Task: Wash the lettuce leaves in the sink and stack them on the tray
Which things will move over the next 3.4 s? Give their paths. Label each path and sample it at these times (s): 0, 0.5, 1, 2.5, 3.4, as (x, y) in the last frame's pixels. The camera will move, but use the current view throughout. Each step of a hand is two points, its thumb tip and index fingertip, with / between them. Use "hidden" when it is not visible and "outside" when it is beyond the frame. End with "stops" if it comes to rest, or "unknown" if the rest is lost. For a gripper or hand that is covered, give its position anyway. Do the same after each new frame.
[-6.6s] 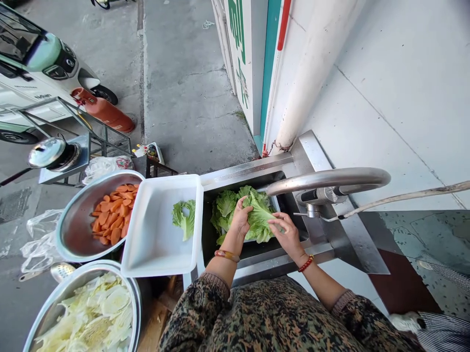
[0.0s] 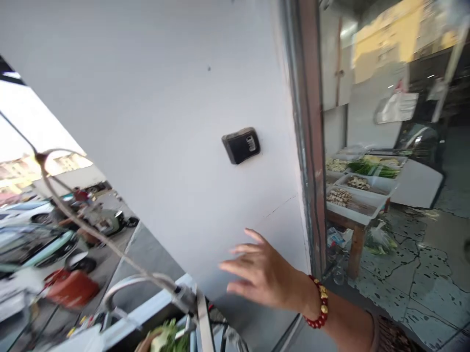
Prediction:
right hand: (230, 284)/(218, 266) (217, 319)/(208, 296) outside outside outside

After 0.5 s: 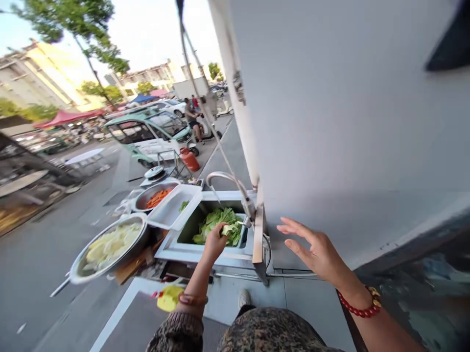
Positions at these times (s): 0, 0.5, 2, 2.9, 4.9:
green lettuce leaf: (231, 231) (175, 221) (187, 199) stops
left hand: (228, 233)/(230, 227) (175, 216)/(176, 221) (207, 215)/(209, 218) (222, 214)/(222, 217) (221, 215)/(222, 214)
right hand: (289, 242)/(282, 219) (234, 238)/(233, 231) (219, 223)/(222, 218) (221, 217)/(224, 219) (232, 210)/(230, 212)

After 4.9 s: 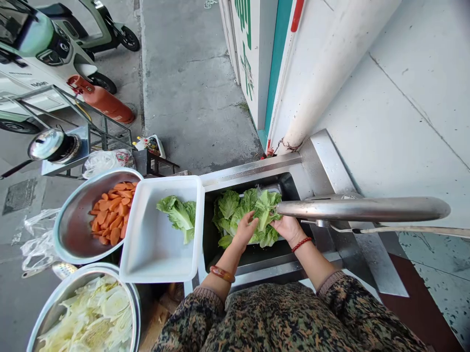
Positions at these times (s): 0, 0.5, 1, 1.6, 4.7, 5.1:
green lettuce leaf: (264, 210) (247, 212) (179, 207) (179, 207) hidden hidden
green lettuce leaf: hidden hidden (256, 209) (262, 213) (168, 200) (175, 214)
left hand: (262, 219)/(259, 214) (249, 218)/(247, 216) (179, 232)/(179, 220) (253, 219)/(250, 219) (170, 219)/(160, 210) (186, 228)/(179, 216)
right hand: (276, 203)/(269, 205) (275, 206)/(272, 205) (267, 219)/(265, 209) (283, 222)/(275, 221) (247, 226)/(243, 216) (255, 222)/(249, 219)

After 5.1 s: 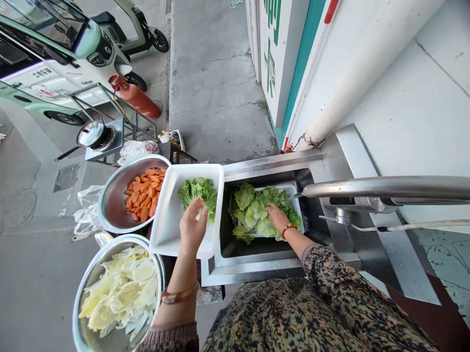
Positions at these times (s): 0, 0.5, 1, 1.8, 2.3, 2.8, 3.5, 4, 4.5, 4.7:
green lettuce leaf: (270, 203) (270, 209) (279, 200) (280, 198) (278, 201) (281, 208) (278, 206) (283, 209) (282, 218) (278, 213)
left hand: (208, 208)/(202, 198) (262, 225)/(259, 218) (276, 211)/(272, 211) (283, 203)/(273, 202) (283, 202)/(272, 203) unknown
right hand: (269, 214)/(263, 210) (274, 215)/(274, 211) (281, 219)/(284, 206) (287, 203)/(287, 197) (281, 205)/(284, 197) (285, 210)/(291, 197) (285, 202)/(284, 199) (293, 204)/(295, 195) (289, 202)/(290, 203) (286, 208)/(289, 203)

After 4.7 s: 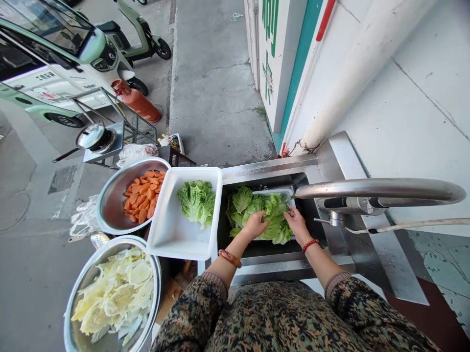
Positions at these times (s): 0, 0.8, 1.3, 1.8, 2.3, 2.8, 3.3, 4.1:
green lettuce leaf: (275, 215) (199, 201) stops
green lettuce leaf: hidden (241, 204) (246, 204) (272, 202) (276, 209) (275, 210) (272, 217) (270, 212)
left hand: (271, 220)/(271, 213) (196, 222)/(192, 210) (240, 230)/(242, 221) (259, 218)/(258, 216) (272, 212)/(271, 213) (278, 214)/(274, 210) (273, 211)/(268, 208) (269, 204)/(262, 198)
right hand: (283, 211)/(286, 206) (248, 223)/(243, 218) (251, 212)/(246, 206) (288, 200)/(291, 194) (282, 215)/(278, 206) (283, 215)/(285, 207) (272, 205)/(271, 197) (275, 213)/(276, 201)

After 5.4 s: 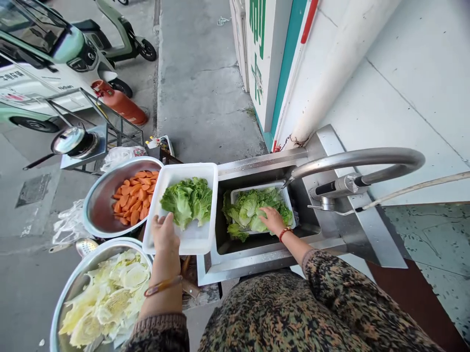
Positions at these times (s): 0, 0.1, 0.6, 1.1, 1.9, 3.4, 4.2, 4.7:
green lettuce leaf: (257, 205) (257, 205) (273, 203) (267, 209) (270, 192) (187, 197) stops
green lettuce leaf: hidden hidden hidden hidden hidden (263, 211) (275, 198) (270, 189)
right hand: (261, 215)/(259, 210) (258, 218)/(257, 211) (285, 198)/(282, 200) (269, 208)/(263, 209) (283, 201)/(282, 201) (264, 205)/(265, 203) (281, 200)/(282, 196) (273, 198)/(268, 190)

